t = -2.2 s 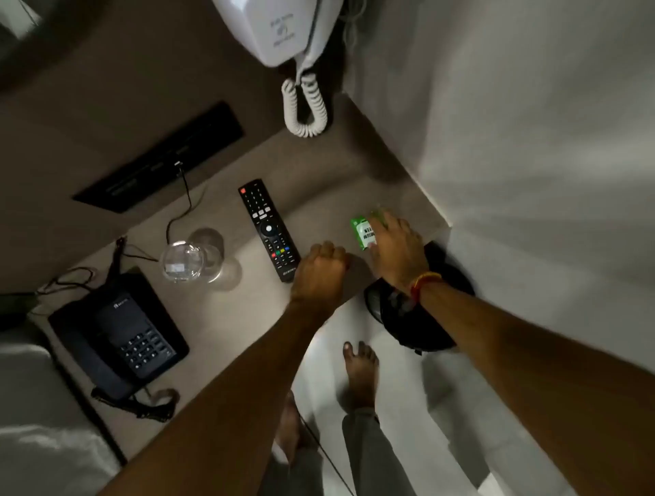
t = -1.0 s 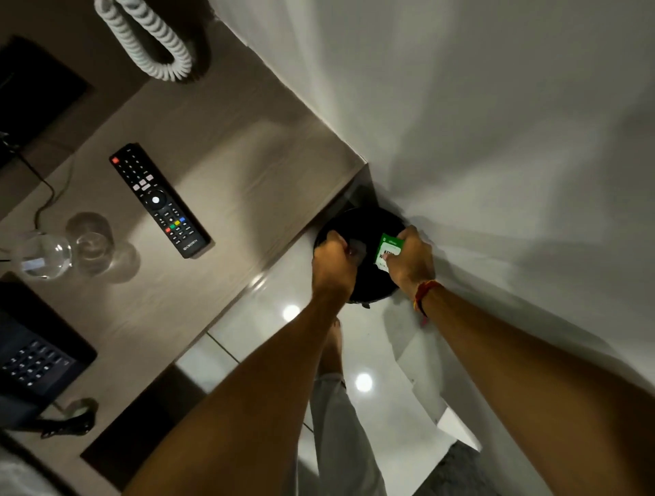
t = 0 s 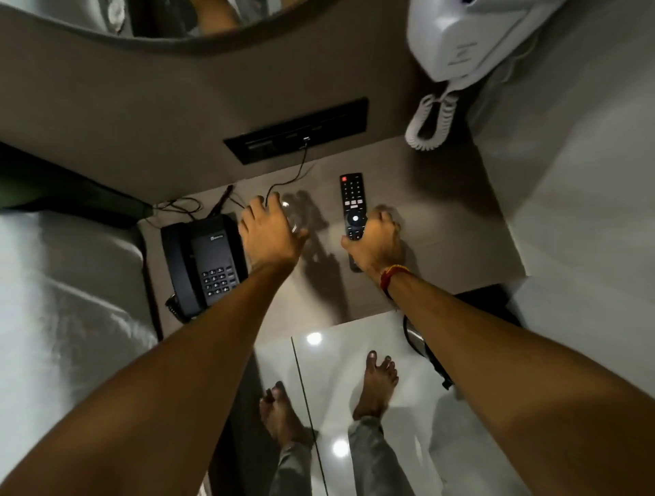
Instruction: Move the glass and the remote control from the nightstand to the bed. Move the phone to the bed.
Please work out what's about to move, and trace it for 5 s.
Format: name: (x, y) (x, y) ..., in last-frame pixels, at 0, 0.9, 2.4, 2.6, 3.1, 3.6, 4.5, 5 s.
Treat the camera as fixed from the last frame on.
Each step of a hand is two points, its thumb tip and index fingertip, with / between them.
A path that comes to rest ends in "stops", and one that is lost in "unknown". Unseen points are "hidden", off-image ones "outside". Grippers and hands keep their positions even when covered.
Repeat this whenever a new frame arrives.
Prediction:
clear drinking glass: (280, 215) (175, 225) outside stops
black remote control: (354, 219) (247, 220) outside stops
black desk telephone: (205, 264) (205, 264) (205, 264) (205, 264) (204, 255) (167, 246) outside outside
left hand: (306, 227)/(272, 195) (178, 250)/(130, 214) outside (49, 339)/(38, 308) (167, 253)/(161, 258) (124, 249)/(92, 238) outside (89, 288)/(65, 235)
right hand: (343, 239)/(371, 216) (220, 251)/(247, 233) outside (102, 320)/(124, 285) (189, 264)/(211, 241) (126, 249)/(160, 211) outside (148, 314)/(164, 262)

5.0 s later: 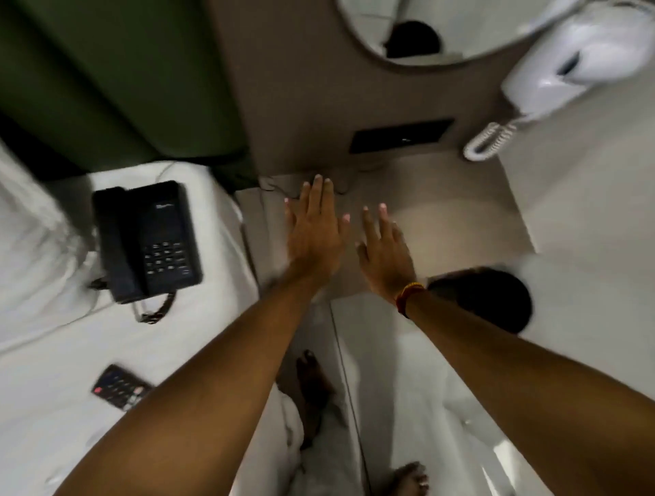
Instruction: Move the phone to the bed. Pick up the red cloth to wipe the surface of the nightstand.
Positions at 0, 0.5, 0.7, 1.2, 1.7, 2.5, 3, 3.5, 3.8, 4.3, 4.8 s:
folded red cloth: hidden outside outside outside (644, 346) (329, 262) (320, 243) (337, 251) (347, 205) (395, 218) (442, 218)
left hand: (345, 216)/(325, 182) outside outside outside (610, 330)/(623, 323) (318, 269)/(307, 257) (316, 278)/(297, 264) (316, 276)/(295, 264) (335, 260)/(321, 243) (369, 247)/(355, 230) (379, 247)/(355, 234)
right hand: (360, 241)/(370, 209) outside outside outside (621, 337)/(631, 316) (341, 262)/(329, 238) (316, 249)/(306, 226) (337, 270)/(322, 253) (343, 213)/(333, 196) (390, 222)/(381, 202) (437, 234)/(429, 213)

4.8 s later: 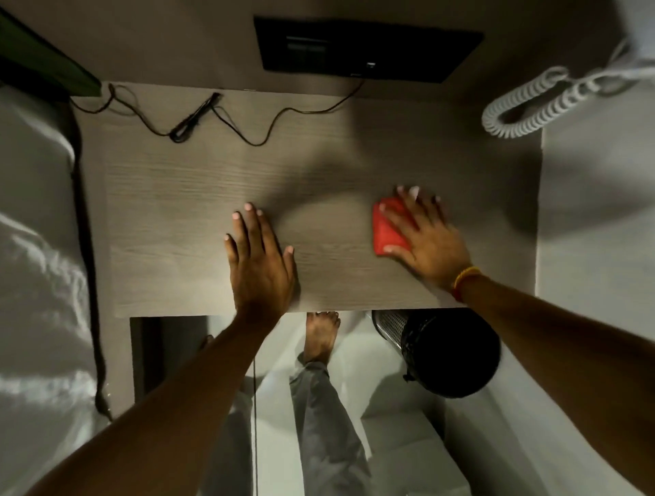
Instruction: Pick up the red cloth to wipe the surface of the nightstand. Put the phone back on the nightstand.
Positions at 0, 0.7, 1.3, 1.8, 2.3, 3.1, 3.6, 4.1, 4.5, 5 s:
black desk telephone: outside outside outside outside outside (111, 184) (187, 211) (165, 198) (155, 188) (155, 188)
folded red cloth: (396, 226) (485, 203) (347, 284) (333, 288) (333, 288) (333, 288) (333, 288) (333, 288) (333, 288) hidden
left hand: (286, 246)/(253, 217) (299, 244)/(261, 217) (275, 265)/(264, 230) (84, 245)/(53, 192) outside (26, 210)/outside (147, 226)/(110, 199) (90, 199)/(34, 159) outside outside
right hand: (384, 246)/(385, 205) (462, 208)/(488, 183) (322, 305)/(326, 262) (144, 230)/(153, 171) outside (62, 195)/(130, 153) (171, 219)/(210, 188) (105, 172)/(146, 127) outside outside

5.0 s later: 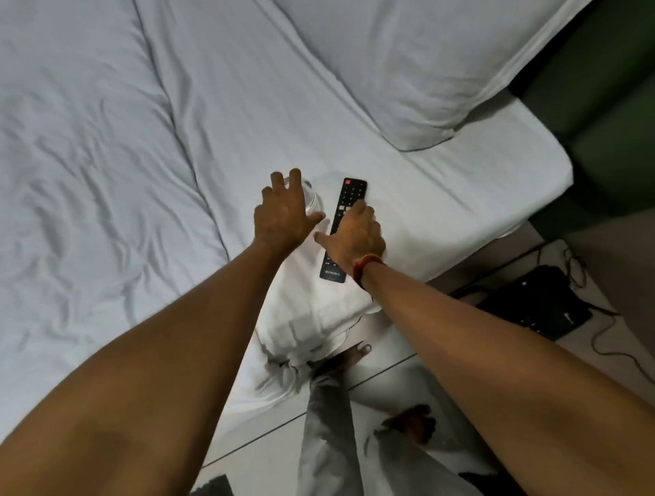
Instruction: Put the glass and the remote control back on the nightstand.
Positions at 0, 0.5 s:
clear drinking glass: (300, 198) (344, 185)
black remote control: (343, 227) (399, 221)
left hand: (324, 217)/(296, 181) (379, 206)/(354, 169)
right hand: (317, 234)/(360, 205) (393, 229)/(418, 216)

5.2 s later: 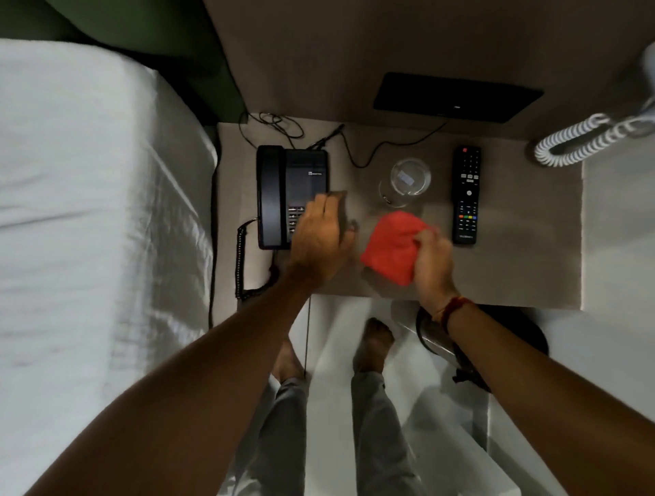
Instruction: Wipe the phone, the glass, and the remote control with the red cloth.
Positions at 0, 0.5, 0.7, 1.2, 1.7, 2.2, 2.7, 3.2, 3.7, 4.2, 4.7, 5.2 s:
clear drinking glass: (406, 181) (407, 180) (410, 176) (426, 174) (420, 177) (412, 166) (410, 182) (396, 178) (388, 182) stops
black remote control: (467, 194) (467, 194) (467, 194) (467, 194) (467, 194) (467, 194) (467, 194) (467, 194) (484, 191) (477, 198) (498, 190) (516, 190)
folded red cloth: (394, 248) (475, 211) (478, 200) (459, 147) (478, 156) (490, 139) (456, 142) (516, 211) (509, 207) (492, 208) (496, 195) (508, 184)
left hand: (353, 225)/(338, 198) (435, 206)/(396, 172) (440, 194)/(407, 169) (446, 147)/(459, 156) (430, 161)/(450, 170) (447, 188)/(416, 153) (427, 208)/(414, 169) (441, 202)/(411, 167) (493, 194)/(482, 177) (472, 191)/(490, 201) (483, 182)/(514, 194) (493, 185)/(524, 195)
right hand: (419, 235)/(411, 234) (488, 202)/(478, 195) (489, 197)/(486, 187) (463, 174)/(468, 134) (474, 178)/(477, 138) (496, 157)/(491, 121) (470, 167)/(445, 142) (532, 203)/(542, 189) (514, 196)/(513, 184) (503, 223)/(503, 188) (523, 230)/(506, 196) (534, 200)/(520, 170)

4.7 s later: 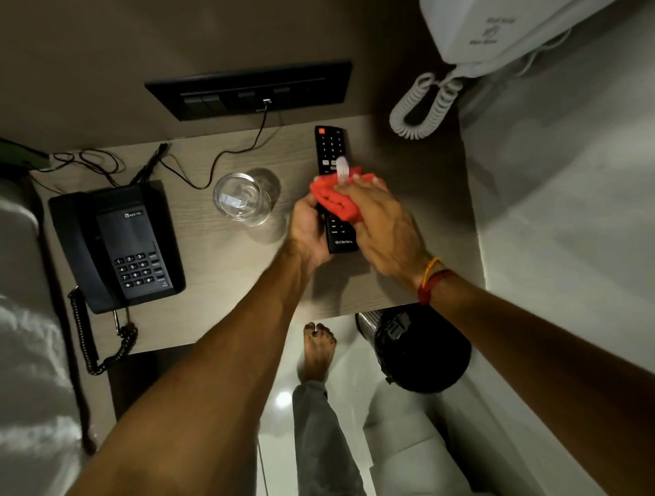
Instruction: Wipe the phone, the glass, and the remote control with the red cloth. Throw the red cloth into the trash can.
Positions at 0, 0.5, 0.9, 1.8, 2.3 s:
black remote control: (336, 189) (348, 192) (336, 185) (377, 258) outside
folded red cloth: (340, 194) (343, 182) (382, 249) (445, 357) outside
left hand: (325, 181)/(360, 188) (334, 183)/(368, 188) (319, 182)/(347, 190) (402, 274)/(396, 286) outside
right hand: (366, 234)/(342, 197) (360, 201)/(343, 165) (388, 238)/(384, 218) (472, 356)/(473, 340) outside

